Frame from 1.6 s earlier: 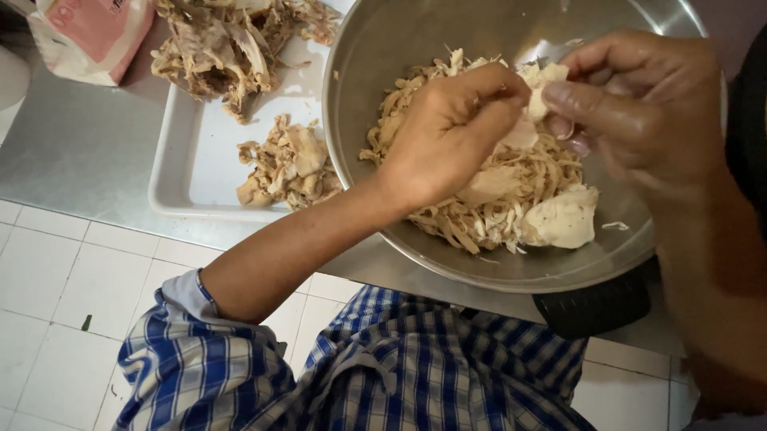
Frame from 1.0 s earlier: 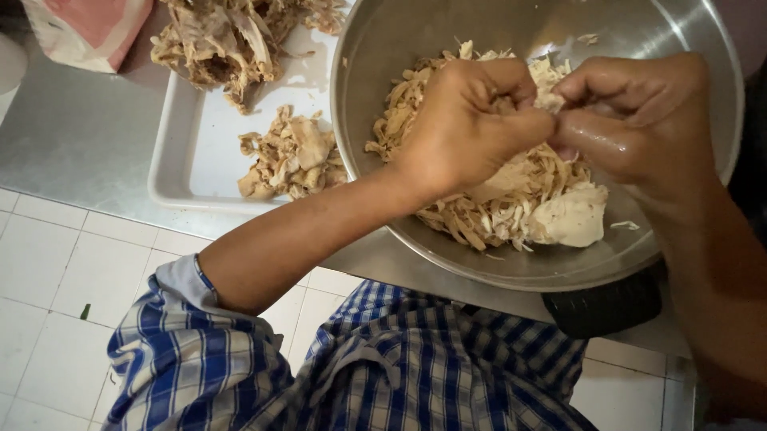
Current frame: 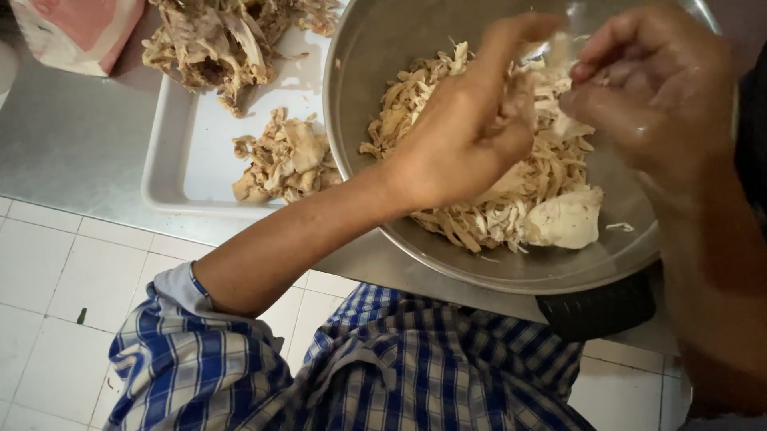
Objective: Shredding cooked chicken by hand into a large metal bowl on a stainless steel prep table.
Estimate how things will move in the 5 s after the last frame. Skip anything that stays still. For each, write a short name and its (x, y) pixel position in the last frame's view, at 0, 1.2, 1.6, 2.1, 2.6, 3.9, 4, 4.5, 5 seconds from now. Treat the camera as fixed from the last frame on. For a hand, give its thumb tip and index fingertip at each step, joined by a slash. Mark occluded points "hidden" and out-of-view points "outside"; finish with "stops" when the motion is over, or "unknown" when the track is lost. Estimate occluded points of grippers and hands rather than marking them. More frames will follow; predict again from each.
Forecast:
ragged piece of cooked chicken: (527, 96) (558, 112) (497, 69) (543, 88) (532, 95) (504, 57) (519, 63) (538, 93) (528, 84)
left hand: (516, 124)/(550, 40) (548, 111)/(523, 137) (497, 78)/(490, 93) (530, 96)/(516, 116) (534, 102)/(525, 124) (501, 66)/(491, 94) (518, 75)/(522, 91) (533, 105)/(504, 132) (533, 99)/(511, 130)
right hand: (567, 91)/(575, 74) (583, 128)/(574, 112) (617, 99)/(612, 108) (555, 91)/(563, 98) (559, 127)/(555, 125) (601, 77)/(607, 76) (574, 75)/(580, 79) (552, 112)/(538, 110) (539, 105)/(532, 113)

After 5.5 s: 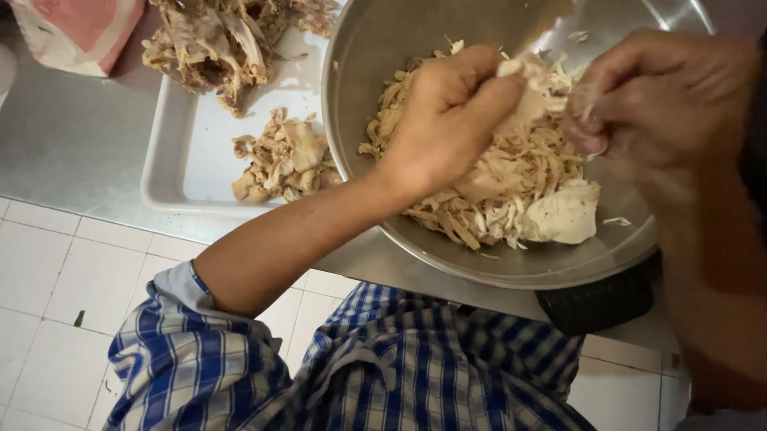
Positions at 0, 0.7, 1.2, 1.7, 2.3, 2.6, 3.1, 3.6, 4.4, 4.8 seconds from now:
ragged piece of cooked chicken: (525, 89) (553, 98) (550, 94) (578, 95) (536, 104) (540, 106) (543, 109) (541, 114) (538, 104) (525, 93)
left hand: (519, 81)/(509, 113) (543, 112)/(543, 118) (543, 105)/(541, 122) (510, 67)/(517, 82) (548, 122)/(544, 138) (527, 102)/(511, 127) (551, 126)/(547, 134) (542, 126)/(541, 126) (520, 94)/(500, 115) (530, 102)/(522, 118)
right hand: (586, 96)/(592, 106) (561, 105)/(552, 109) (556, 101)/(556, 99) (592, 96)/(603, 82) (545, 105)/(543, 109) (556, 106)/(560, 106) (554, 106)/(549, 106) (549, 100)/(546, 98) (568, 85)/(550, 116) (574, 114)/(556, 95)

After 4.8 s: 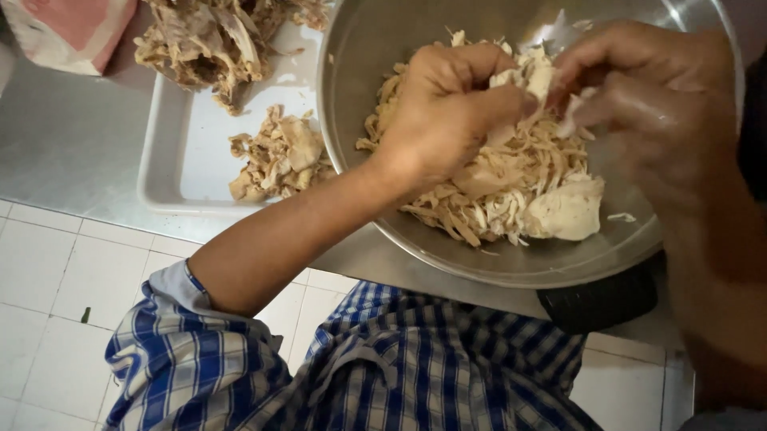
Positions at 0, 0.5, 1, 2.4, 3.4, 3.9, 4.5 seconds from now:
ragged piece of cooked chicken: (527, 84) (562, 68) (547, 83) (531, 149) (525, 152) (542, 171) (513, 150)
left hand: (533, 93)/(525, 109) (576, 70)/(567, 95) (545, 103)/(543, 121) (538, 171)/(538, 170) (525, 166)/(527, 176) (538, 177)/(527, 190) (513, 167)/(503, 186)
right hand: (579, 105)/(560, 85) (590, 95)/(581, 88) (568, 83)/(554, 86) (536, 169)/(538, 180) (526, 174)/(542, 186) (586, 181)/(584, 186) (559, 165)/(557, 181)

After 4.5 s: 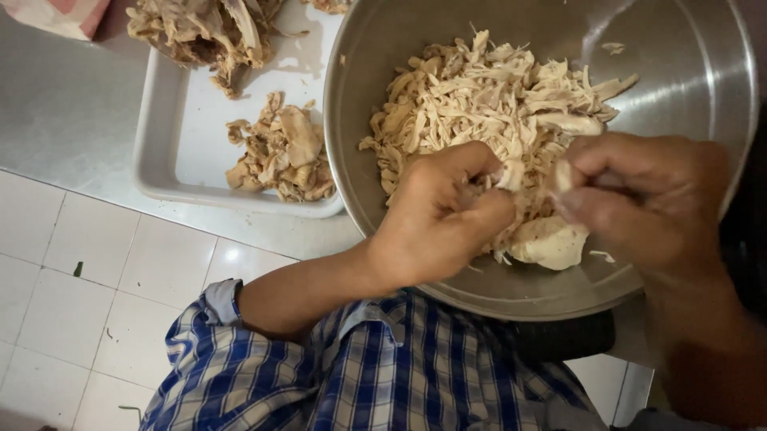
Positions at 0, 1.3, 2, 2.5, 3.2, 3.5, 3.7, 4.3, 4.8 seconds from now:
ragged piece of cooked chicken: (511, 177) (505, 172) (525, 169) (525, 167) (529, 181) (561, 116) (480, 155) (494, 180) (510, 177)
left hand: (508, 195)/(496, 213) (493, 174)/(512, 164) (511, 183)/(503, 210) (500, 176)/(497, 196) (496, 178)/(498, 201) (450, 136)/(471, 149) (475, 173)/(488, 134) (500, 162)/(497, 161) (506, 158)/(520, 138)
right hand: (554, 199)/(550, 214) (519, 176)/(522, 184) (532, 180)/(528, 183) (543, 171)/(543, 180) (528, 192)/(528, 163) (596, 119)/(599, 144) (543, 132)/(538, 127) (514, 161)/(514, 160) (505, 181)/(506, 181)

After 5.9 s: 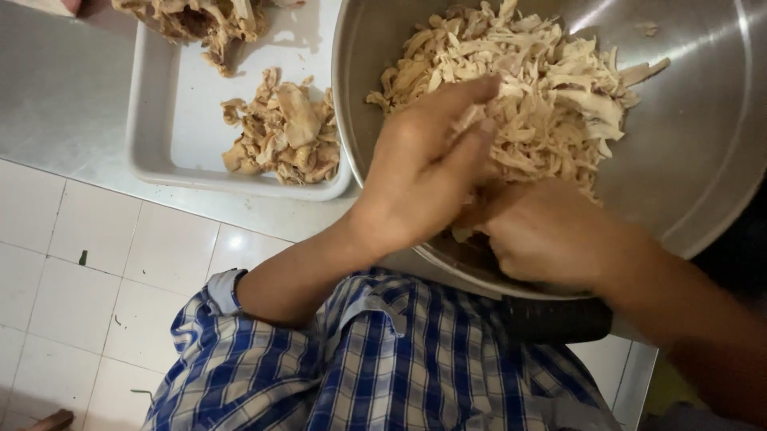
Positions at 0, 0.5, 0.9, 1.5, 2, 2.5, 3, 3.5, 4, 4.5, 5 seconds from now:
small flat chunk of cooked chicken: (477, 213) (515, 162) (532, 144) (526, 161) (524, 161) (529, 145) (551, 153) (541, 167) (529, 157) (538, 173) (521, 152)
left hand: (489, 126)/(498, 75) (504, 137)/(520, 142) (523, 161)/(529, 142) (517, 173)/(511, 183) (516, 175)/(505, 197) (500, 160)/(500, 181) (540, 187)/(541, 174) (523, 177)/(507, 201) (516, 170)/(510, 188) (536, 183)/(530, 190) (519, 168)/(514, 181)
right hand: (483, 245)/(463, 245) (520, 166)/(510, 155) (542, 147)/(540, 147) (533, 165)/(518, 153) (543, 161)/(528, 164) (567, 131)/(551, 140) (558, 153)/(546, 146) (566, 177)/(540, 175) (558, 174)/(560, 153) (568, 178)/(545, 189) (541, 173)/(529, 175)

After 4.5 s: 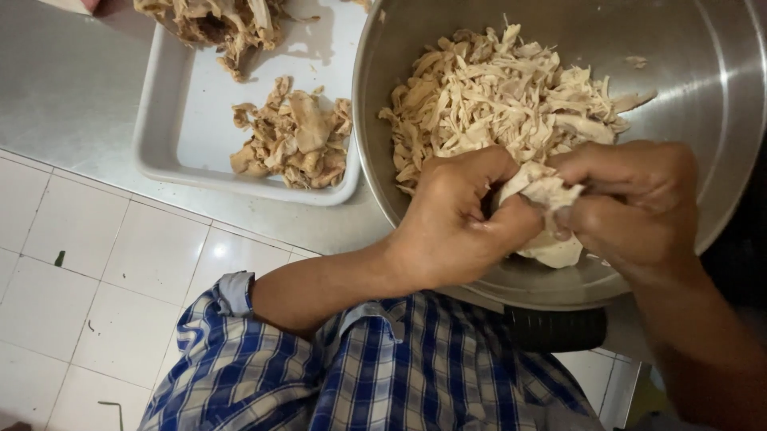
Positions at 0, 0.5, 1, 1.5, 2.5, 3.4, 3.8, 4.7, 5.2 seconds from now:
small flat chunk of cooked chicken: (541, 188) (525, 168) (531, 188) (534, 172) (536, 179) (525, 159) (541, 174) (553, 177) (548, 173)
left hand: (537, 197)/(532, 204) (522, 183)/(517, 195) (521, 194)/(513, 212) (527, 192)/(532, 206) (530, 188)/(522, 215) (520, 174)/(520, 194) (532, 185)/(531, 176) (516, 189)/(541, 160) (541, 189)/(542, 179)
right hand: (566, 195)/(544, 204) (541, 189)/(530, 191) (562, 213)/(564, 222) (546, 189)/(540, 189) (552, 179)/(542, 183) (567, 165)/(547, 164) (534, 183)/(531, 177) (582, 169)/(572, 159) (542, 178)/(545, 162)

